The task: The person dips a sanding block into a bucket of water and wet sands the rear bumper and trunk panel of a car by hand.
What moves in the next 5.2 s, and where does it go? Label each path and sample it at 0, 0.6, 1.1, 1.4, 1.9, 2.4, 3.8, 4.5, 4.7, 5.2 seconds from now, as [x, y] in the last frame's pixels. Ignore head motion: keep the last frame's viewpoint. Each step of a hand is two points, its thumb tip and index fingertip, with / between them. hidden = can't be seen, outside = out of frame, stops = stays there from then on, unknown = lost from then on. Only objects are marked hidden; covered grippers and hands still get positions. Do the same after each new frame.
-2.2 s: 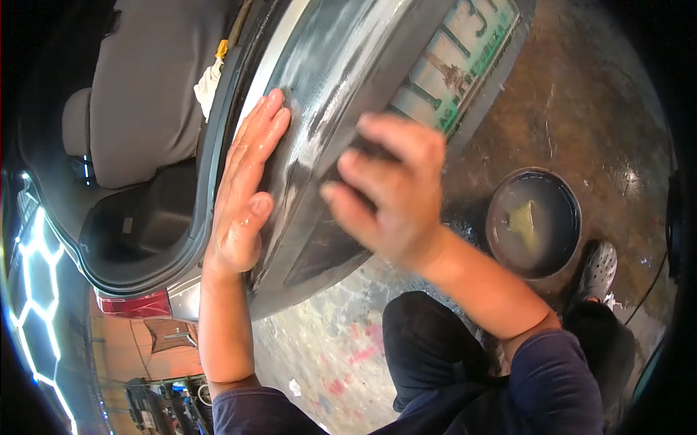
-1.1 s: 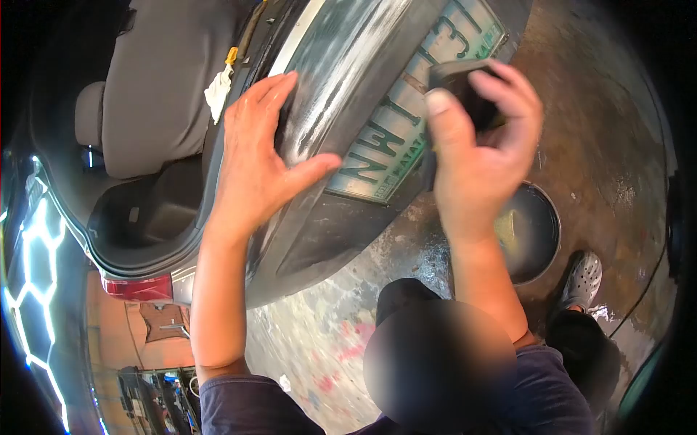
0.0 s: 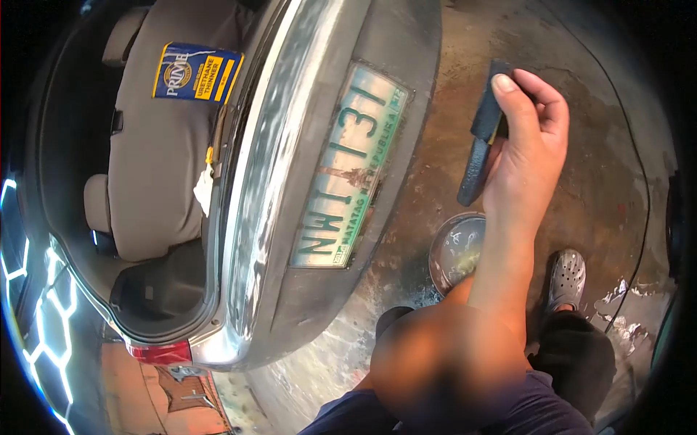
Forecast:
dark rubber sanding block: [482, 141] [332, 112] [344, 96] [336, 111] [324, 135] [300, 231] hidden hidden hidden hidden
dark sandpaper sheet: [492, 103] [325, 107] [334, 88] [328, 104] [319, 131] [295, 229] [322, 55] [330, 37] [332, 32] [308, 56]
left hand: [479, 285]/[479, 284] [286, 84]/[290, 81] [289, 84]/[294, 63] [291, 82]/[297, 64] [287, 83]/[294, 63] [286, 80]/[296, 63] [283, 81]/[295, 65] [285, 80]/[295, 62] [284, 81]/[293, 61] [273, 81]/[271, 48]
right hand: [504, 77]/[518, 72] [317, 112]/[326, 91] [318, 124]/[329, 100] [302, 181]/[305, 160] [307, 141]/[313, 114] [291, 238]/[283, 218] [320, 74]/[326, 52] [316, 125]/[315, 94] [329, 49]/[337, 20] [308, 72]/[313, 36]

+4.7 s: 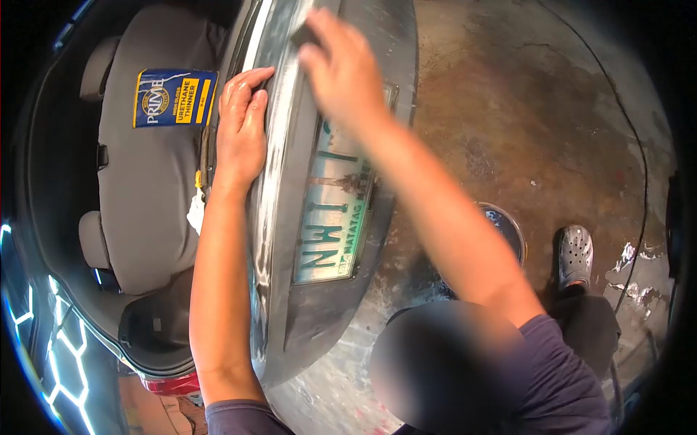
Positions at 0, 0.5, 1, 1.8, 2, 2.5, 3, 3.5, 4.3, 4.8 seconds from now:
dark rubber sanding block: hidden hidden hidden [401, 159] [419, 154] [451, 164] [462, 235] [442, 205] [440, 165] [382, 107]
dark sandpaper sheet: [305, 36] [282, 64] [303, 71] [394, 131] [406, 131] [403, 160] [490, 282] [440, 238] [428, 147] [370, 101]
left hand: [261, 94]/[268, 72] [250, 95]/[243, 61] [252, 94]/[247, 59] [297, 115]/[288, 89] [425, 161]/[388, 130] [386, 178]/[405, 173] [490, 267]/[487, 263] [421, 227]/[425, 226] [418, 170]/[403, 126] [303, 7]/outside
right hand: [304, 54]/[308, 23] [284, 80]/[285, 43] [303, 99]/[304, 65] [406, 116]/[393, 116] [422, 120]/[411, 113] [440, 136]/[436, 132] [470, 245]/[474, 241] [427, 198]/[435, 190] [431, 140]/[433, 119] [363, 90]/[370, 92]

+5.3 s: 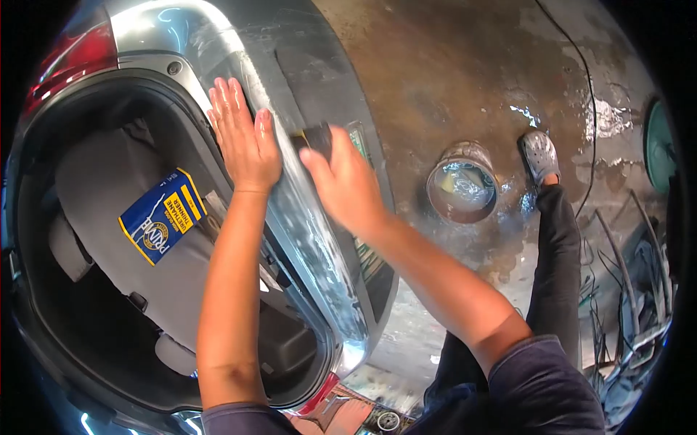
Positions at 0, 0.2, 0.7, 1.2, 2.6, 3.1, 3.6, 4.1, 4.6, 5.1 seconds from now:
dark rubber sanding block: [320, 147] [330, 169] [325, 168] [335, 188] [353, 242] [353, 247] [348, 235] [339, 196] [322, 163] [283, 75]
dark sandpaper sheet: [315, 141] [327, 165] [322, 163] [331, 185] [349, 237] [349, 243] [345, 230] [335, 192] [318, 159] [276, 72]
right hand: [306, 153]/[324, 130] [317, 180]/[336, 158] [313, 176]/[333, 155] [317, 188]/[336, 178] [341, 246]/[355, 230] [340, 247]/[354, 230] [337, 239]/[353, 213] [324, 202]/[341, 180] [307, 170]/[327, 154] [267, 87]/[292, 82]

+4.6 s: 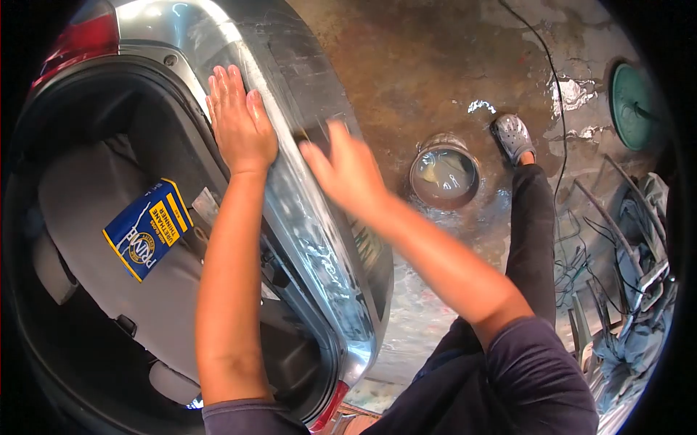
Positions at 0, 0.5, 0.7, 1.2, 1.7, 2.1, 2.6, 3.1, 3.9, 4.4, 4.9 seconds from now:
dark rubber sanding block: [318, 141] [279, 60] [295, 96] [271, 39] [264, 33] [269, 44] [283, 67] [313, 72] [489, 186] [493, 172] [481, 163]
dark sandpaper sheet: [314, 137] [273, 58] [289, 93] [265, 37] [258, 31] [264, 42] [277, 64] [306, 68] [487, 175] [484, 170] [471, 161]
right hand: [305, 147]/[321, 134] [265, 70]/[286, 68] [277, 98]/[299, 90] [256, 45]/[279, 43] [251, 40]/[274, 39] [258, 52]/[281, 51] [274, 85]/[298, 81] [293, 80]/[319, 84] [480, 168]/[488, 166] [498, 125]/[478, 133] [490, 155]/[480, 90]

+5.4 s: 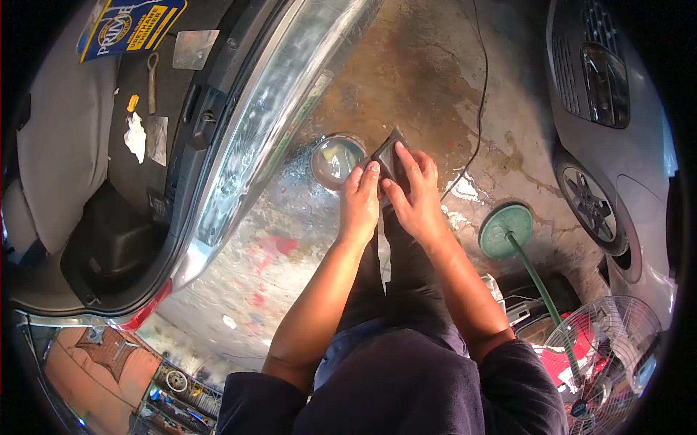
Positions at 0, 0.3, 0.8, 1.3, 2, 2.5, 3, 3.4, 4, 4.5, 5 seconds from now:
dark rubber sanding block: [390, 165] [386, 164] [358, 178] [340, 162] [321, 81] [298, 49] [286, 58] [293, 48] [298, 54] [293, 50] [321, 0]
dark sandpaper sheet: [388, 154] [385, 156] [356, 175] [339, 160] [316, 79] [295, 48] [283, 57] [289, 47] [295, 53] [290, 49] outside
left hand: [372, 163]/[380, 168] [371, 167]/[379, 171] [352, 179]/[353, 175] [337, 160]/[341, 165] [299, 150]/[298, 130] [275, 150]/[280, 116] stops
right hand: [387, 183]/[399, 145] [383, 187]/[395, 149] [359, 186]/[361, 162] [336, 158]/[345, 161] [315, 92]/[319, 66] [298, 48]/[298, 37] [294, 72]/[282, 55] [299, 60]/[291, 48] [293, 53]/[295, 40] [301, 55]/[294, 44] outside

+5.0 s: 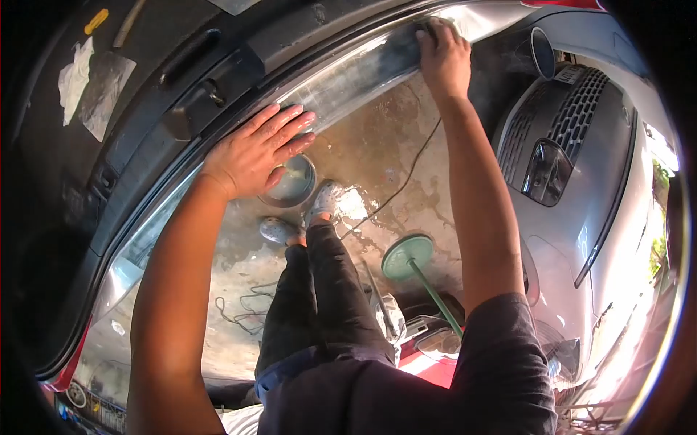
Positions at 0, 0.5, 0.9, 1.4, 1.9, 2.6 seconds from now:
dark rubber sanding block: [425, 37] [344, 77] [373, 63] [395, 60] [352, 87] [419, 47]
dark sandpaper sheet: [420, 33] [340, 73] [370, 60] [391, 56] [347, 83] [416, 43]
right hand: [421, 32]/[430, 21] [344, 94]/[342, 71] [368, 67]/[375, 50] [388, 54]/[399, 45] [344, 90]/[350, 74] [412, 38]/[422, 38]

